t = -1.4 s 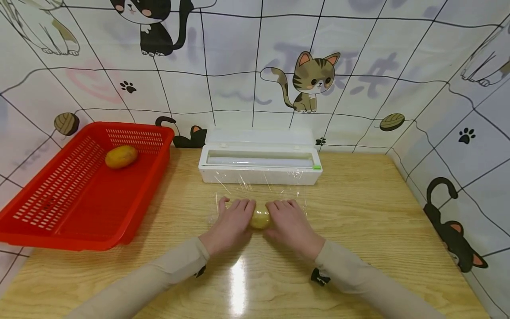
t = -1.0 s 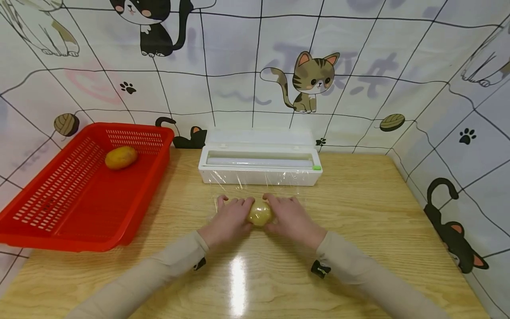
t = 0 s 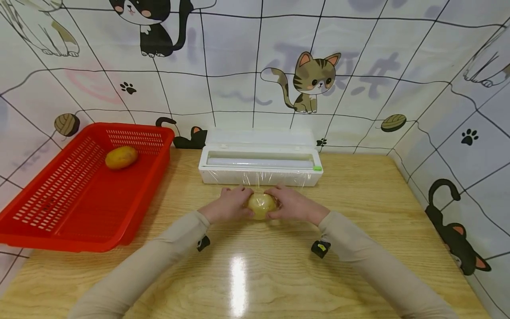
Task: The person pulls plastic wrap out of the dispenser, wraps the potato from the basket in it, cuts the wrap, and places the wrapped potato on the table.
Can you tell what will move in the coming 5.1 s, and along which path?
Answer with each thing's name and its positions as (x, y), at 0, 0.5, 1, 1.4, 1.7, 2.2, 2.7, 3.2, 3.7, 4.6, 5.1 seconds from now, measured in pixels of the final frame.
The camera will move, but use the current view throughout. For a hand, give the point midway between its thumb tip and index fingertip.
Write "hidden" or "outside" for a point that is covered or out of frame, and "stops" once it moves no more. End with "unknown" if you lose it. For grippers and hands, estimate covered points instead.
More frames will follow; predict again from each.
yellow potato: (261, 206) (260, 200) (258, 199) (257, 197) (259, 196) (263, 196) (264, 196) (259, 192) stops
clear plastic wrap sheet: (261, 192) (260, 190) (260, 189) (259, 188) (260, 188) (268, 190) (271, 191) (249, 191) stops
left hand: (257, 205) (256, 198) (257, 193) (257, 192) (260, 190) (262, 191) (264, 192) (282, 186) (307, 174) (319, 170) (316, 169)
right hand: (268, 204) (269, 198) (269, 195) (268, 194) (270, 193) (292, 190) (315, 175) (312, 172) (314, 172) stops

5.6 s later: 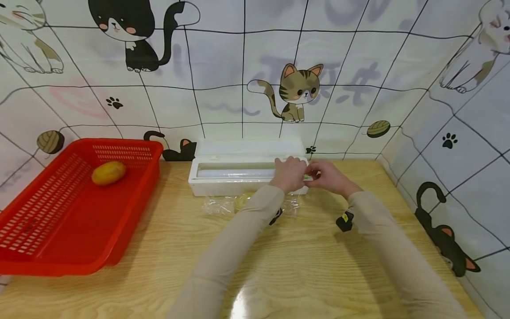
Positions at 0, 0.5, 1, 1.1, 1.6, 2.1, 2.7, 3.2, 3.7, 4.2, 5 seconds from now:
clear plastic wrap sheet: (241, 201) (241, 201) (241, 201) (241, 201) (241, 201) (241, 201) (241, 201) (241, 201) (241, 201) (241, 201) (255, 201)
green slide cutter: (308, 177) hidden hidden hidden hidden (285, 178) (221, 176) (218, 176) (197, 175) stops
left hand: (308, 179) (308, 179) (307, 179) (307, 179) (304, 179) (284, 179) (221, 176) (215, 175) (196, 174) (198, 174) (246, 182)

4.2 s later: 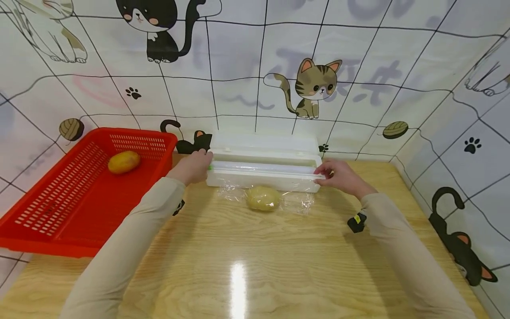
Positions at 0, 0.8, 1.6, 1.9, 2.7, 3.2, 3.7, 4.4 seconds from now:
left hand: (211, 166) (257, 176) (257, 177) (257, 178) (259, 186) (258, 195) (258, 197) (254, 203)
right hand: (319, 180) (319, 177) (302, 181) (282, 186) (277, 190) (278, 195) (279, 199) (280, 202)

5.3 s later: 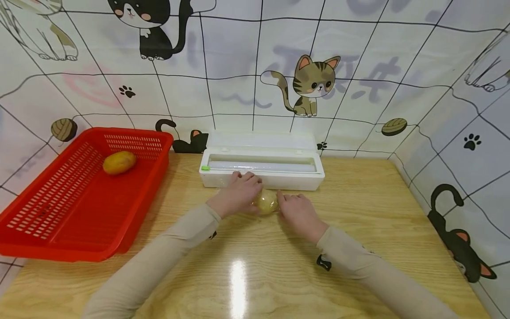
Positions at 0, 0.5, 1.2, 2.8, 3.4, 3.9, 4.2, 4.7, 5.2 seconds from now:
yellow potato: (264, 202) (264, 204) (265, 208) (265, 215) stops
clear plastic wrap sheet: (265, 202) (267, 204) (272, 211) (270, 221) (268, 221) (271, 218) (270, 216) stops
left hand: (263, 202) (261, 203) (263, 204) (273, 206) (272, 206) (273, 205) (274, 205) (269, 203) (272, 207)
right hand: (283, 202) (284, 213) (285, 218) unknown

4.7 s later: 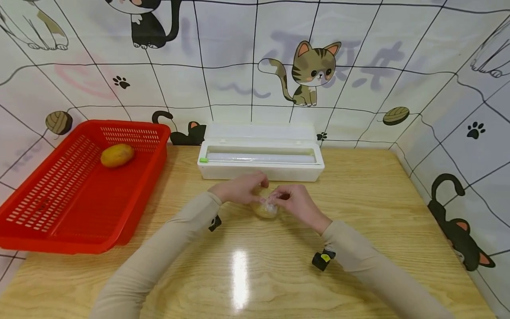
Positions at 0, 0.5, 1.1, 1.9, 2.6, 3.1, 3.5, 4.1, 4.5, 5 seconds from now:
clear plastic wrap sheet: (267, 205) (268, 204) (268, 202) (268, 202) (261, 197) (251, 197) (247, 206) (254, 205) (257, 204) (259, 198)
left hand: (268, 195) (271, 198) (270, 196) (271, 193) (262, 191) (243, 199) (248, 206) (250, 211) (253, 214) (255, 209)
right hand: (273, 201) (276, 201) (276, 194) (276, 197) (269, 199) (267, 197) (266, 195) (264, 195) (264, 195) (258, 190)

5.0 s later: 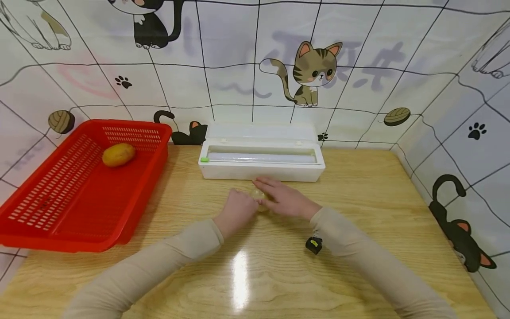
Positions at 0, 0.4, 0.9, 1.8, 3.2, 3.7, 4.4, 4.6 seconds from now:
left hand: (256, 209) (253, 211) (254, 206) (256, 208) (263, 198) (269, 195) (264, 196) (261, 197)

